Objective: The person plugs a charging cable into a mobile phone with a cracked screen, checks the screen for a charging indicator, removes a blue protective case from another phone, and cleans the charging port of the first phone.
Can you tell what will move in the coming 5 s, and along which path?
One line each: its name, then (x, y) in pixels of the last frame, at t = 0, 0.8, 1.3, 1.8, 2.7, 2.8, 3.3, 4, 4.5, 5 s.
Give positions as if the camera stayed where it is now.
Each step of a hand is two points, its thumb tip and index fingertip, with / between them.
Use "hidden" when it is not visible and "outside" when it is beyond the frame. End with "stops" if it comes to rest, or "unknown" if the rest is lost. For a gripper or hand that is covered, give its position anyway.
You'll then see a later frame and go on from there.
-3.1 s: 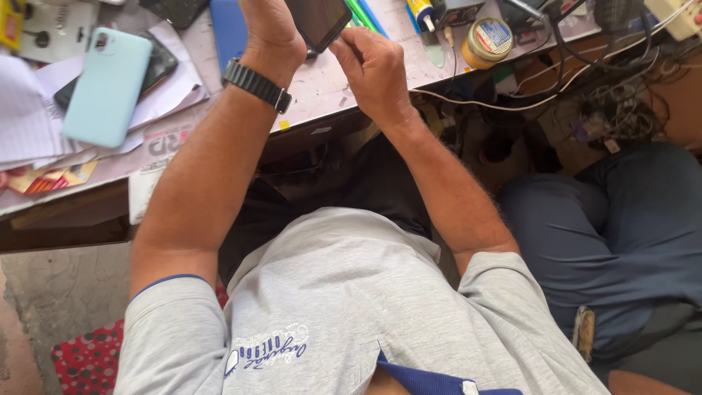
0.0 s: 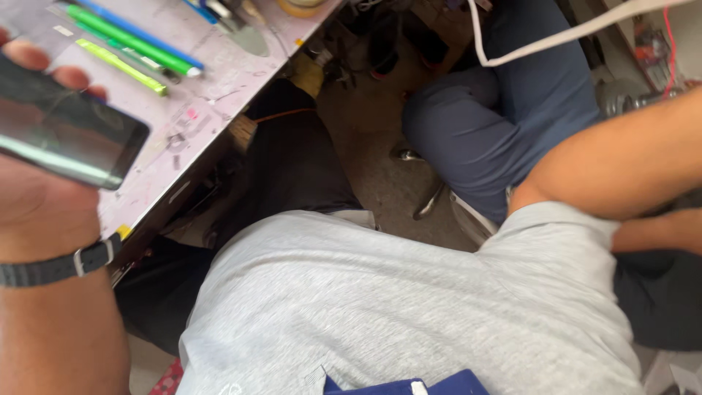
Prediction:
phone with cracked screen: (66, 126) (54, 109) (73, 125) (152, 58) (84, 115) (21, 121) outside outside outside outside
dark blue phone back cover: outside outside outside outside outside outside (32, 186) outside outside outside
white charging cable: (548, 43) (274, 10) stops
left hand: outside/(62, 45) outside/(26, 45) outside/(10, 78) (42, 124)/(20, 143) (22, 94)/(25, 84) outside outside outside outside outside
right hand: (461, 9)/(477, 3) outside (43, 118)/(41, 115) (137, 20)/(126, 22) (73, 107)/(54, 84) (34, 132)/(8, 111) (54, 134)/(6, 162) (56, 149)/outside (23, 163)/outside (32, 153)/(7, 89)

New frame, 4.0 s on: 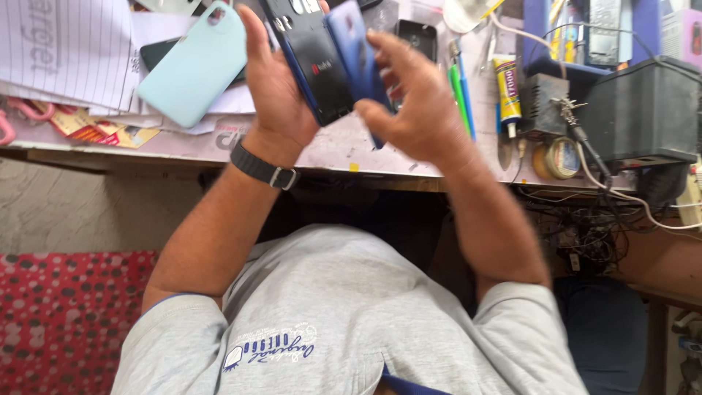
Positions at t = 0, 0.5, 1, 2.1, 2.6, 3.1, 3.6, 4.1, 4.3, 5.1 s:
phone with cracked screen: (310, 59) (351, 55) (355, 62) (366, 112) (364, 118) (366, 120) (351, 122) (376, 126) (378, 126) (391, 136)
dark blue phone back cover: (359, 64) (351, 51) (357, 61) (372, 107) (371, 115) (374, 116) (362, 119) (389, 122) (391, 123) (408, 133)
left hand: (233, 13)/(328, 10) (295, 34)/(379, 30) (347, 48)/(369, 21) (339, 111)/(341, 99) (345, 123)/(344, 109) (348, 120)/(341, 111) (342, 91)/(339, 97) (365, 130)/(365, 117) (368, 130)/(364, 119) (378, 138)/(380, 121)
right hand: (369, 105)/(375, 38) (350, 94)/(372, 34) (358, 95)/(383, 61) (381, 128)/(390, 116) (378, 133)/(386, 115) (379, 132)/(387, 118) (376, 143)/(384, 122) (383, 135)/(388, 121) (384, 137)/(387, 120) (390, 150)/(402, 136)

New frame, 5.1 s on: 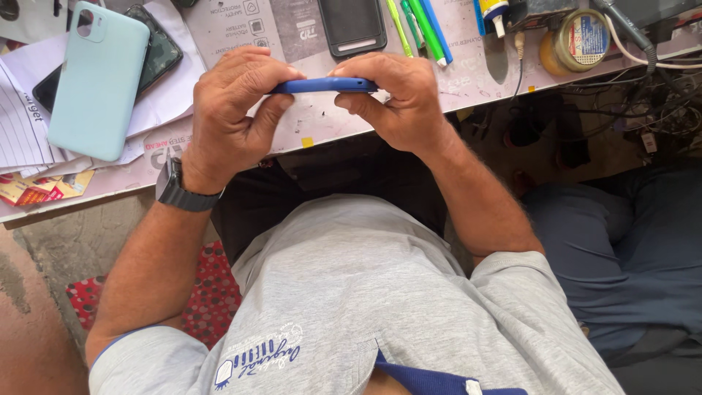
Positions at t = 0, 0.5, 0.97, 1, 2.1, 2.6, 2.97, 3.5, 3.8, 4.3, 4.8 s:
phone with cracked screen: (324, 87) (321, 100) (314, 105) (310, 103) (339, 136) (336, 141) (338, 141) (341, 139) stops
dark blue phone back cover: (324, 84) (321, 97) (314, 103) (310, 101) (341, 133) (338, 139) (340, 139) (343, 137) stops
left hand: (305, 97)/(298, 75) (318, 115)/(313, 86) (308, 117)/(303, 89) (305, 116)/(299, 87) (343, 160)/(336, 132) (331, 164)/(338, 145) (331, 165)/(341, 143) (345, 163)/(341, 139) (345, 161)/(339, 137) (342, 160)/(337, 137) (344, 155)/(345, 133)
right hand: (333, 102)/(340, 79) (327, 111)/(333, 80) (322, 123)/(328, 88) (321, 125)/(327, 88) (341, 137)/(340, 117) (341, 152)/(333, 125) (335, 149)/(331, 123) (333, 148)/(332, 123) (332, 146)/(331, 121) (334, 146)/(330, 120) (320, 154)/(328, 118)

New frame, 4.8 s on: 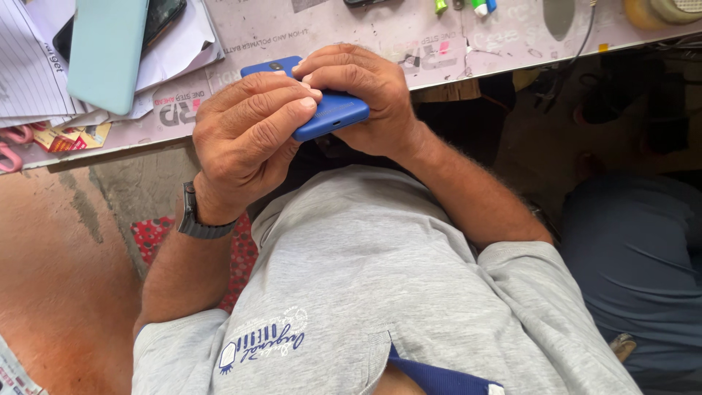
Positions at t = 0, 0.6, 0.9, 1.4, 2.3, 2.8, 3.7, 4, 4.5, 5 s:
phone with cracked screen: (320, 104) (325, 87) (323, 81) (340, 3) outside outside outside outside outside outside
dark blue phone back cover: (324, 103) (325, 83) (323, 77) outside outside hidden hidden hidden hidden hidden
black phone case: (367, 2) (367, 2) (367, 2) (367, 2) (367, 2) outside outside outside outside outside
left hand: (322, 128)/(315, 103) (322, 106)/(310, 78) (321, 97)/(312, 69) (192, 61)/(134, 6) outside outside outside outside outside unknown
right hand: (302, 124)/(309, 83) (329, 96)/(335, 68) (332, 110)/(339, 67) outside outside outside outside outside outside outside

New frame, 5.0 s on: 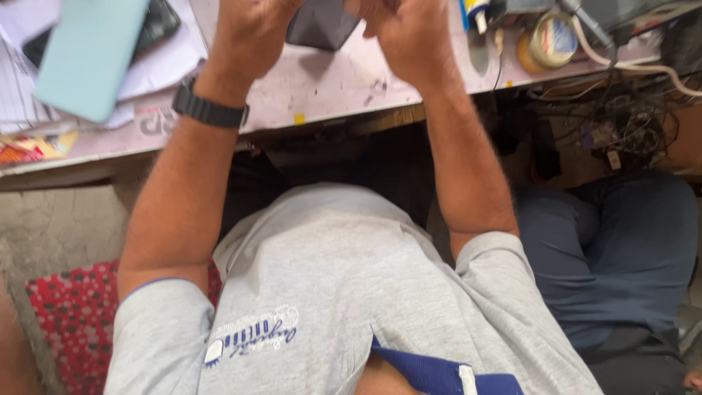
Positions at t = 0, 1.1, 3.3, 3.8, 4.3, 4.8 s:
phone with cracked screen: (322, 20) (312, 9) (316, 30) (300, 34) outside outside
black phone case: (321, 29) (312, 16) (316, 36) (300, 39) outside outside
white charging cable: (642, 68) (642, 68) (642, 68) (642, 68) (652, 109) (667, 168)
right hand: outside (329, 9)/outside unknown

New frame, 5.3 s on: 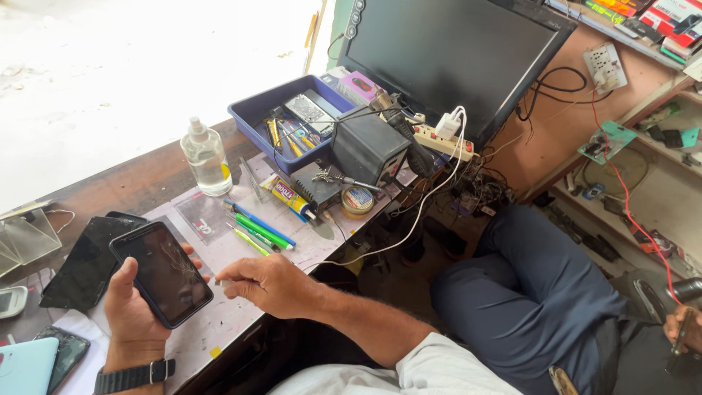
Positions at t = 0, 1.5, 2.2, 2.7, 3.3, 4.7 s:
phone with cracked screen: (161, 274) (192, 337) (185, 342) (168, 350) (140, 359) outside
black phone case: (163, 278) (199, 342) (193, 348) (174, 352) (143, 360) outside
white charging cable: (406, 236) (304, 296) (307, 295) (306, 295) (320, 286) (267, 317)
left hand: (131, 264)/(169, 240) (147, 339)/(197, 312) (138, 346)/(185, 317) (127, 356)/(166, 321) (115, 361)/(150, 332) outside
right hand: (226, 293)/(220, 278) (210, 366)/(213, 358) (212, 374)/(213, 358) (210, 372)/(212, 356) (214, 360)/(215, 348) outside

